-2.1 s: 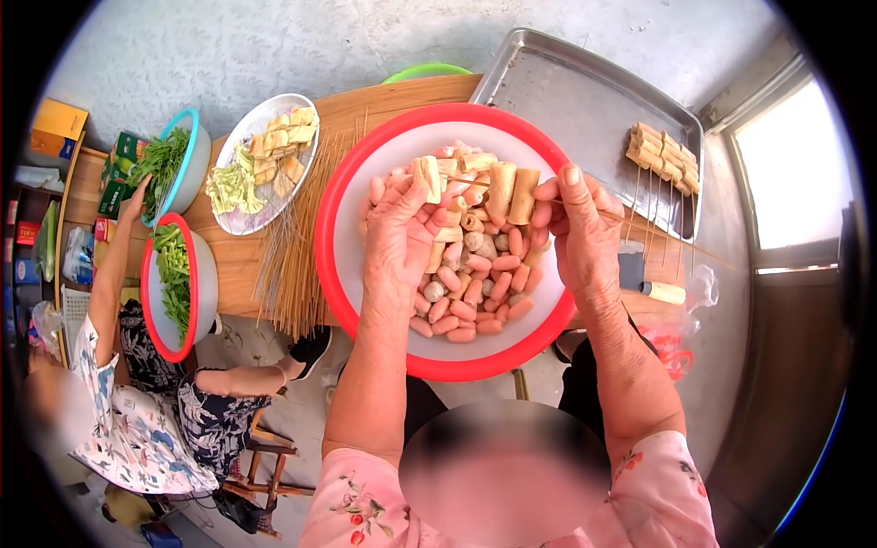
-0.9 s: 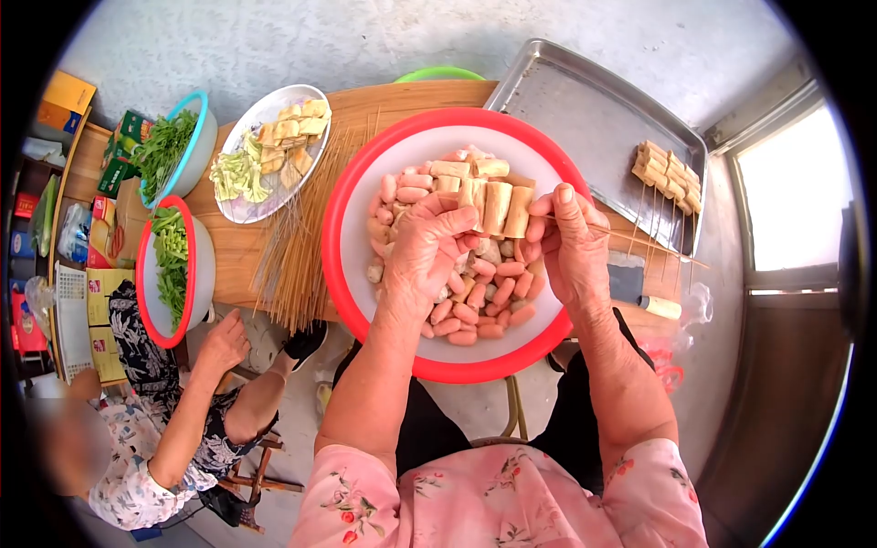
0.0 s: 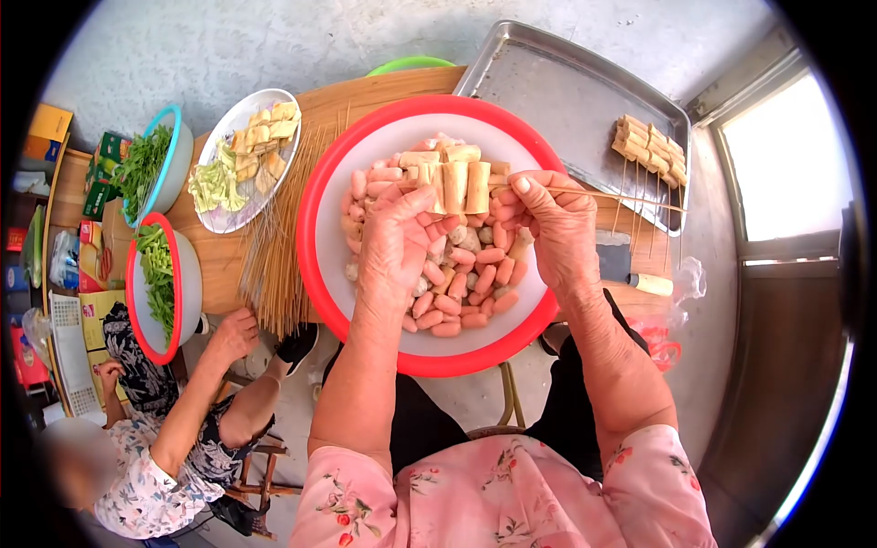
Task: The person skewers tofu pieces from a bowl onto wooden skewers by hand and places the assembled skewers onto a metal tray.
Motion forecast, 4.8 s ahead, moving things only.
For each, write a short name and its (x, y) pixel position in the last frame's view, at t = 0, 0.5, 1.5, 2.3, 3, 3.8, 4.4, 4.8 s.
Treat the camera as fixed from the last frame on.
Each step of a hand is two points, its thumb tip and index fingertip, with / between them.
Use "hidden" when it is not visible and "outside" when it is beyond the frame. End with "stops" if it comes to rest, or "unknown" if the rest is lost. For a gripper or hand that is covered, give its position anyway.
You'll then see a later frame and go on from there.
wooden skewer with tofu rolls: (488, 188) (485, 189) (482, 192) (484, 190) (569, 145) (583, 150) (529, 183) (516, 187)
tofu roll piece: (430, 186) (427, 189) (424, 191) (429, 190) (519, 129) (533, 133) (471, 181) (460, 185)
tofu roll piece: hidden hidden hidden hidden (521, 195) (518, 214) (413, 202) (390, 184)
left hand: (424, 185)/(429, 170) (426, 188)/(429, 174) (425, 197)/(429, 179) (432, 190)/(436, 174) (500, 224)/(514, 205) (517, 219)/(513, 206) (422, 205)/(429, 187) (388, 190)/(385, 173)
right hand: (521, 178)/(510, 182) (514, 177)/(502, 184) (507, 180)/(495, 187) (507, 176)/(496, 185) (604, 141)/(586, 146) (614, 148)/(599, 152) (563, 170)/(547, 175) (552, 174)/(539, 177)

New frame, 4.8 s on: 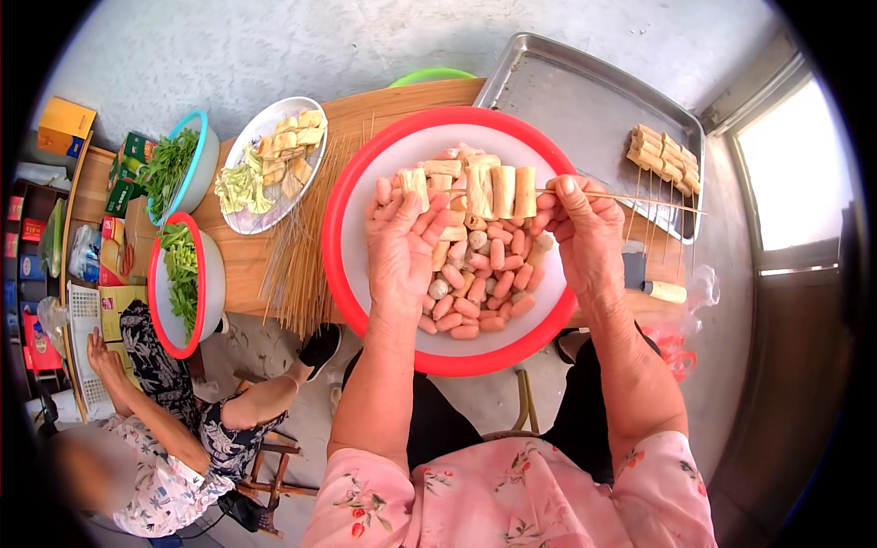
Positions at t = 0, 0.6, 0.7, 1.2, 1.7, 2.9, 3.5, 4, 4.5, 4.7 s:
wooden skewer with tofu rolls: (532, 192) (531, 190) (530, 190) (529, 194) (504, 201) (642, 121) (626, 145) (626, 138) (621, 152) (617, 148)
tofu roll piece: (480, 190) (479, 188) (479, 187) (472, 191) (449, 198) (657, 97) (639, 130) (640, 121) (630, 135) (623, 137)
tofu roll piece: (414, 189) (424, 184) (425, 185) (426, 189) (428, 194) (655, 88) (639, 123) (641, 115) (632, 127) (625, 129)
left hand: (412, 195)/(409, 179) (408, 190)/(411, 177) (410, 190)/(413, 177) (418, 194)/(414, 184) (425, 199)/(430, 189) (415, 182)/(424, 178) (430, 188)/(427, 181) (428, 190)/(428, 183) (414, 190)/(425, 182) (390, 190)/(399, 186)
right hand: (565, 180)/(552, 183) (563, 181)/(547, 185) (564, 180)/(548, 183) (557, 185)/(546, 187) (532, 195)/(519, 192) (650, 197)/(636, 199) (624, 193)/(615, 194) (619, 194)/(608, 194) (612, 203)/(604, 206) (606, 221)/(607, 218)

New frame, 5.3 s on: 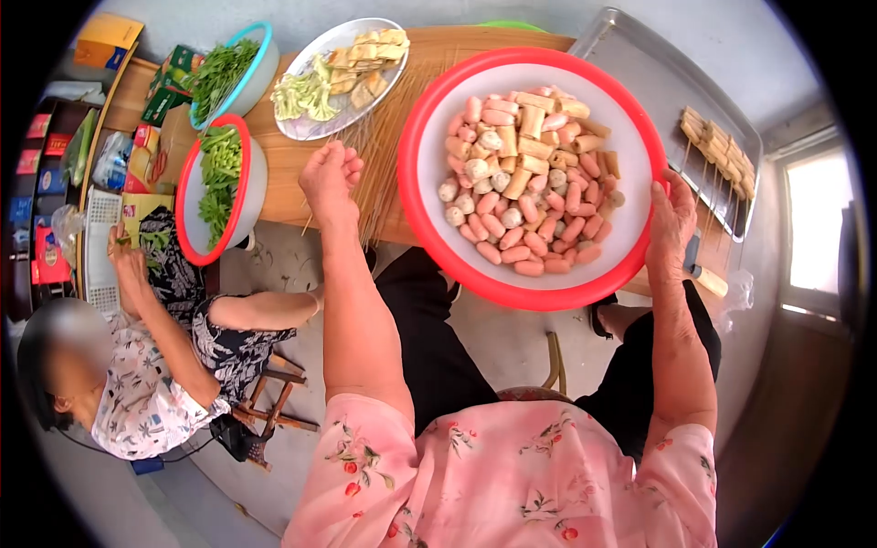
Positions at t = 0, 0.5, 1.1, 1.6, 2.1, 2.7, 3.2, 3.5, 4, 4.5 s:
bare wooden skewer: hidden hidden hidden hidden (362, 175) (357, 169) (577, 194) (714, 187) (665, 145) (692, 149)
left hand: (337, 143)/(339, 142) (372, 184)/(367, 183) (374, 183)/(371, 185) (376, 185)/(372, 187) (377, 177)/(373, 176) (355, 162)/(359, 154) (566, 220)/(570, 216) (572, 162)/(576, 159) (552, 140)/(554, 138) (541, 133)/(544, 129)
right hand: (656, 186)/(663, 172) (655, 183)/(657, 173) (655, 182)/(656, 174) (654, 183)/(655, 172) (653, 181)/(654, 173) (654, 184)/(662, 171) (580, 187)/(582, 142) (679, 127)/(667, 135) (638, 119)/(636, 131) (656, 123)/(654, 138)

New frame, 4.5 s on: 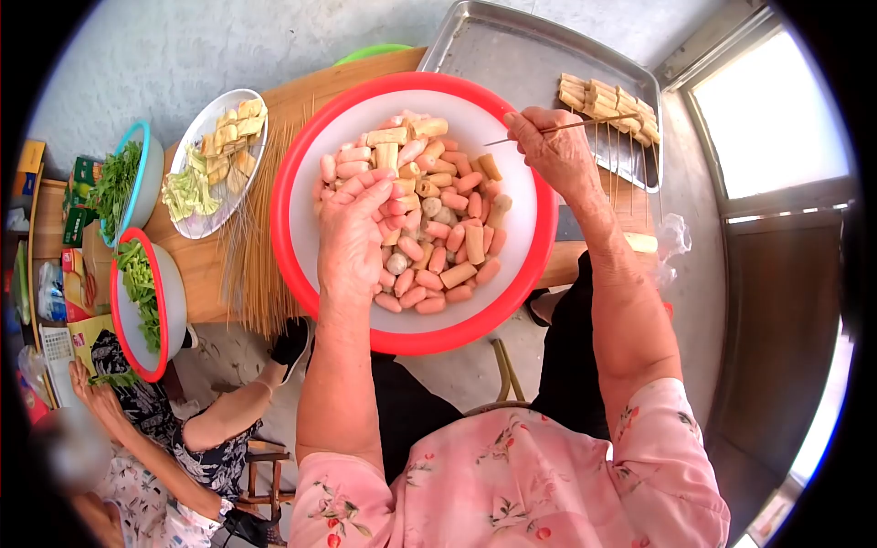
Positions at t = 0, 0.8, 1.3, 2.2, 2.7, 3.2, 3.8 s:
bare wooden skewer: (562, 127) (561, 132) (540, 148) (585, 144) (533, 179) (526, 182) (524, 184)
tofu roll piece: hidden hidden hidden (473, 211) (364, 164) stops
left hand: (384, 180)/(388, 173) (394, 175)/(395, 172) (390, 172)/(393, 170) (472, 237)/(474, 219) (346, 164)/(356, 155) (341, 165)/(346, 159) (343, 165)/(346, 159)
right hand: (510, 117)/(516, 132) (511, 133)/(518, 162) (492, 152)/(505, 175) (536, 119)/(530, 144) (531, 149)/(493, 169) (511, 158)/(483, 177) (513, 161)/(485, 179)

